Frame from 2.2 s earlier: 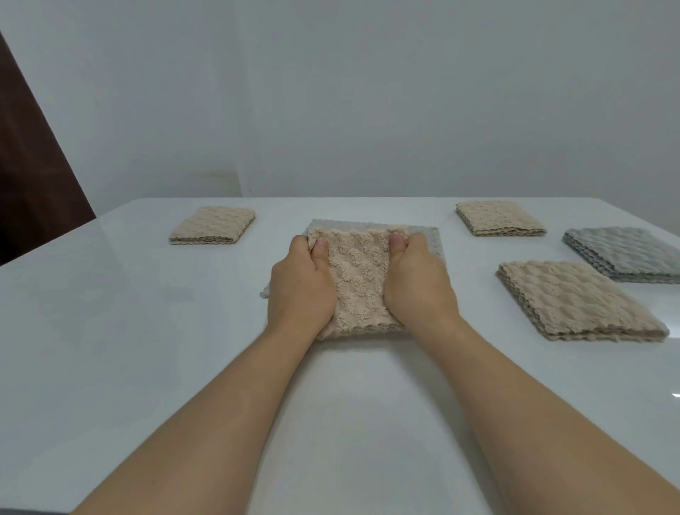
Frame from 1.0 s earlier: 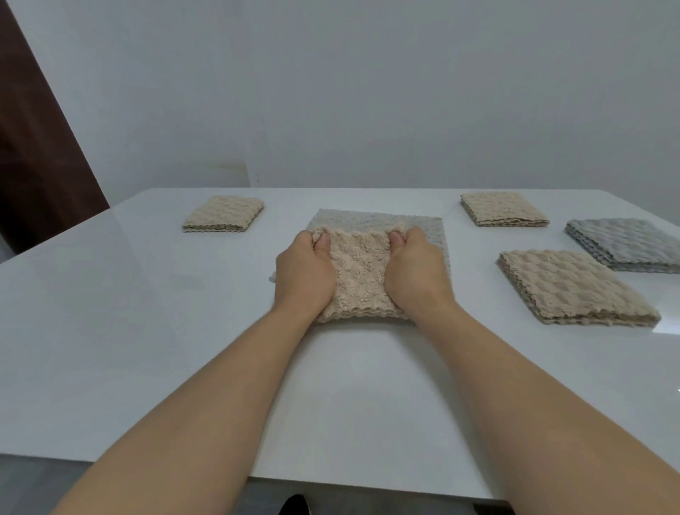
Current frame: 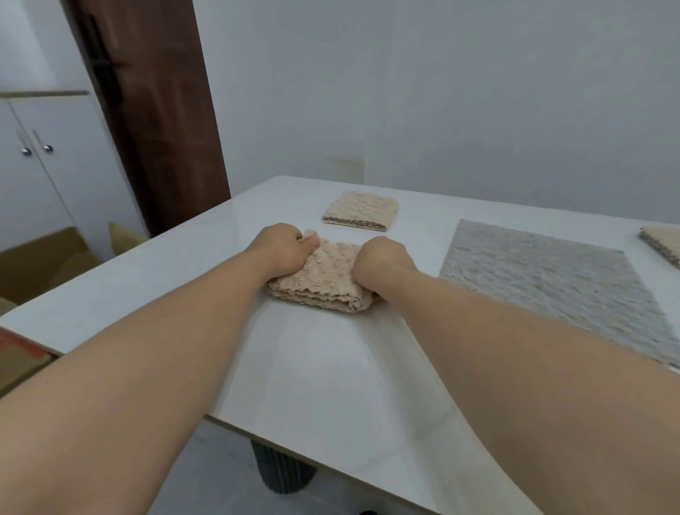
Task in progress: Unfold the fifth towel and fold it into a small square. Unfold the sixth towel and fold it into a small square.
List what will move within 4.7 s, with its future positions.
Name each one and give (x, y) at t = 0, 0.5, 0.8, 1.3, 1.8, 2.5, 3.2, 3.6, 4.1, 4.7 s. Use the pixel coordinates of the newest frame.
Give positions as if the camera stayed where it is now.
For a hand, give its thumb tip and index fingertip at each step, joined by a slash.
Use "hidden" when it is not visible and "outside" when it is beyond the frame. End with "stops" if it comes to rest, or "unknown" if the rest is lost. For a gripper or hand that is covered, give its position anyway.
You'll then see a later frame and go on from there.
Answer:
beige textured towel: (327, 273) (314, 273) stops
light gray textured towel: (547, 278) (547, 278) (547, 278) (547, 278) (547, 278) (547, 278) (547, 275) (555, 266) (575, 281) (573, 313)
left hand: (316, 235)/(295, 255) (307, 239)/(274, 252) (303, 222)/(308, 217) (309, 252)/(315, 242) (416, 248)/(427, 219) (498, 278)/(513, 263) (485, 289)/(500, 280) (507, 271)/(504, 280) (574, 269)/(528, 276) (559, 259)/(546, 276)
right hand: (368, 265)/(367, 268) (353, 268)/(365, 254) (354, 237)/(361, 238) (327, 268)/(347, 249) (479, 258)/(477, 230) (648, 306)/(630, 298) (632, 336)/(609, 323) (653, 295)/(648, 307) (648, 300)/(675, 283) outside

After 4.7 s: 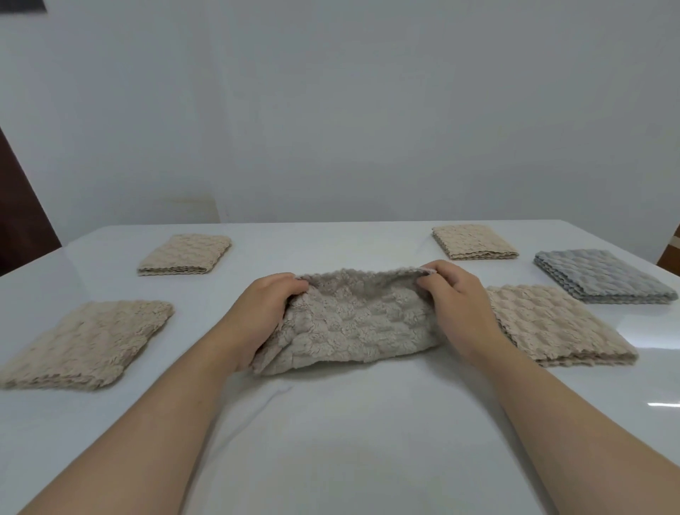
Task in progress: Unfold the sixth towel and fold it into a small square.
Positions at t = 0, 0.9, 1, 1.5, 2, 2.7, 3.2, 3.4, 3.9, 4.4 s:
light gray textured towel: (356, 322) (350, 338) (349, 338) (354, 335) (355, 324) (356, 315) stops
left hand: (309, 282)/(306, 299) (294, 322)/(290, 320) (294, 322)/(294, 311) (297, 319)/(294, 310) (302, 304)/(281, 267) (291, 276)/(267, 254) (287, 269)/(266, 272) (281, 276)/(272, 266) (278, 264)/(258, 262) (274, 264)/(264, 266)
right hand: (422, 279)/(419, 291) (416, 313)/(408, 296) (419, 317)/(407, 296) (432, 318)/(409, 273) (410, 290)/(426, 252) (424, 274)/(448, 257) (422, 264)/(436, 278) (429, 264)/(447, 288) (433, 263)/(442, 282) (428, 267)/(432, 267)

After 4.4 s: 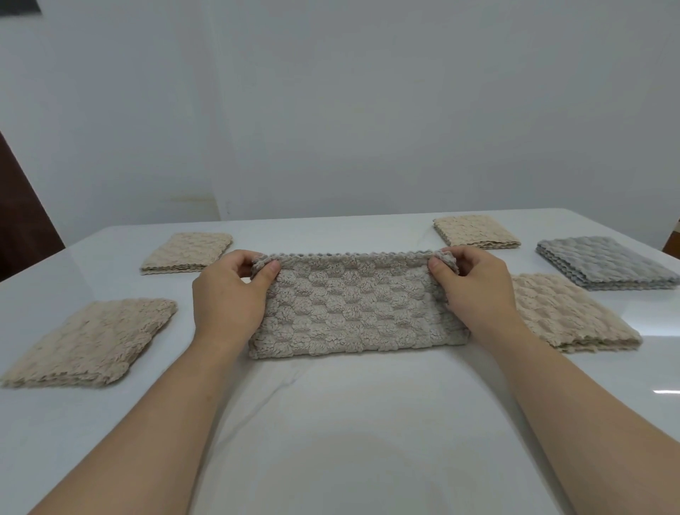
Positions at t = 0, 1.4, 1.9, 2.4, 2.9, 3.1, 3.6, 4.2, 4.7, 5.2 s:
light gray textured towel: (357, 305) (355, 292) (352, 297) (354, 306) (352, 319) stops
left hand: (276, 258)/(266, 261) (280, 289)/(278, 301) (291, 301)/(276, 300) (279, 322)/(296, 307) (274, 326)/(297, 314) (272, 329)/(294, 318) (319, 289)/(331, 272) (353, 310)/(352, 284) (310, 300)/(297, 282) (341, 291)/(334, 264)
right hand: (429, 257)/(434, 257) (433, 283)/(435, 296) (431, 285)/(440, 303) (437, 300)/(421, 296) (432, 314)/(415, 305) (430, 320)/(408, 309) (392, 278)/(400, 275) (362, 311)/(362, 285) (407, 299)/(420, 280) (371, 293)/(372, 264)

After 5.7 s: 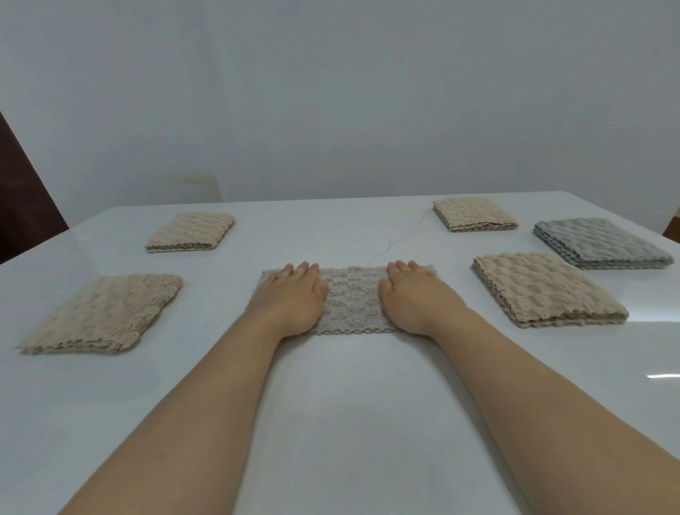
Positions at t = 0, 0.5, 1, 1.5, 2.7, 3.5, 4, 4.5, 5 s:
light gray textured towel: (353, 299) (353, 299) (365, 296) (389, 290) (334, 299) (323, 303) (326, 306) (329, 302) (335, 299)
left hand: (321, 280)/(313, 260) (318, 274)/(297, 247) (392, 308)/(358, 263) (423, 344)/(388, 272) (320, 271)/(312, 284) (284, 260)/(281, 284) (296, 264)/(293, 266) (303, 247)/(321, 237) (308, 245)/(312, 231)
right hand: (388, 279)/(395, 262) (423, 268)/(431, 277) (417, 271)/(443, 277) (394, 207)/(386, 238) (374, 252)/(371, 253) (358, 268)/(359, 265) (359, 283)/(364, 274) (362, 244)/(361, 273) (364, 248)/(388, 270)

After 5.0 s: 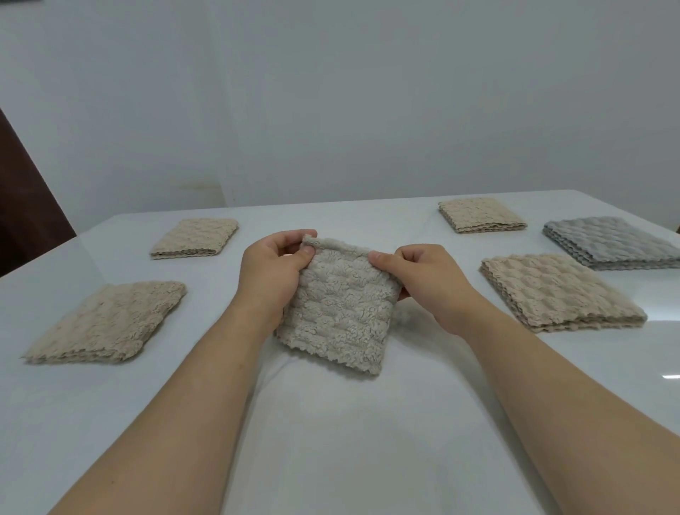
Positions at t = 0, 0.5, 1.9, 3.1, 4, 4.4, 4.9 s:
light gray textured towel: (340, 305) (352, 302) (342, 273) (364, 280) (225, 240) (59, 264) (41, 286)
left hand: (311, 250)/(315, 236) (317, 253)/(338, 248) (315, 255)/(316, 247) (343, 268)/(337, 240) (202, 230)/(198, 201) (46, 264)/(53, 240) (33, 272)/(31, 250)
right hand: (369, 252)/(394, 274) (377, 254)/(403, 248) (381, 275)/(374, 241) (396, 257)/(388, 238) (260, 226)/(260, 210) (85, 266)/(96, 251) (52, 274)/(67, 267)

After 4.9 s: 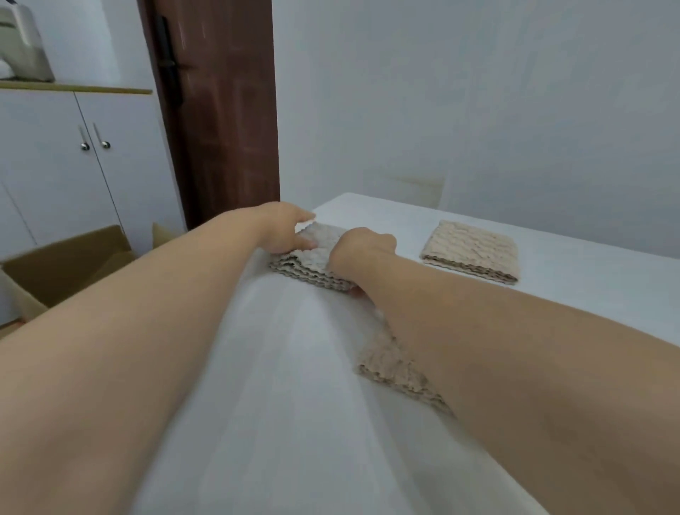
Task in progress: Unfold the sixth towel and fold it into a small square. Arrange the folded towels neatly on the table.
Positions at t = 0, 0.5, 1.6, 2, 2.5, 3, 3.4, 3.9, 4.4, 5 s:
light gray textured towel: (317, 256) (332, 262) (332, 262) (332, 262) (332, 262) (332, 262) (332, 262) hidden hidden hidden
left hand: (317, 240)/(311, 214) (326, 240)/(327, 227) unknown
right hand: (346, 252)/(349, 245) (350, 273)/(362, 252) unknown

